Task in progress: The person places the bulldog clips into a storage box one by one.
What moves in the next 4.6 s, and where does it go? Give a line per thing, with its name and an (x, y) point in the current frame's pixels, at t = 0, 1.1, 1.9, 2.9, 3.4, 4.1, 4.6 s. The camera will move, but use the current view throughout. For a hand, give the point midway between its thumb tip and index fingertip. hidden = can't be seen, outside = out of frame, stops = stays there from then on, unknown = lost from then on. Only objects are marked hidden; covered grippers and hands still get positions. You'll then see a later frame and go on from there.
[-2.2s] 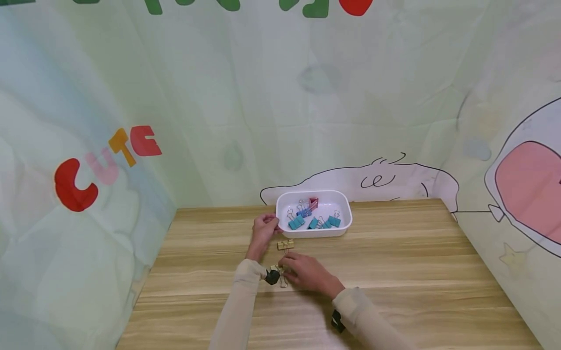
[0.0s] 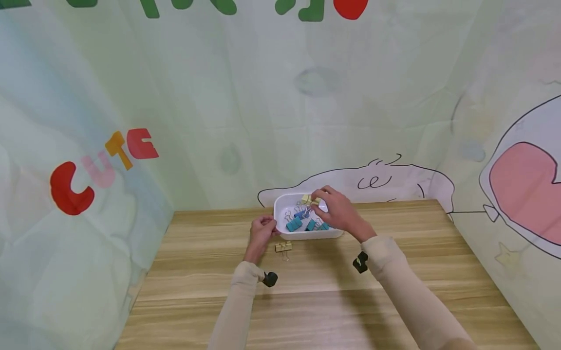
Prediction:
yellow bulldog clip: (309, 200) hidden (297, 227) stops
yellow bulldog clip: (283, 247) (283, 247) (283, 247) (287, 253) (289, 252) (294, 228) (314, 203)
right hand: (300, 205) (286, 213) (272, 245) (279, 252) (281, 254) (287, 231) (303, 205)

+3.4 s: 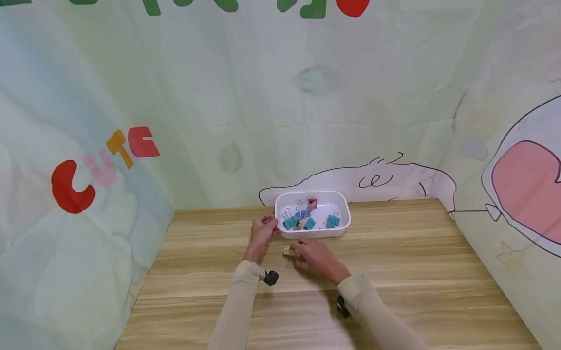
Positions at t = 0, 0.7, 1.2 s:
yellow bulldog clip: (290, 251) (295, 227) (315, 202)
right hand: (282, 253) (288, 230) (304, 204)

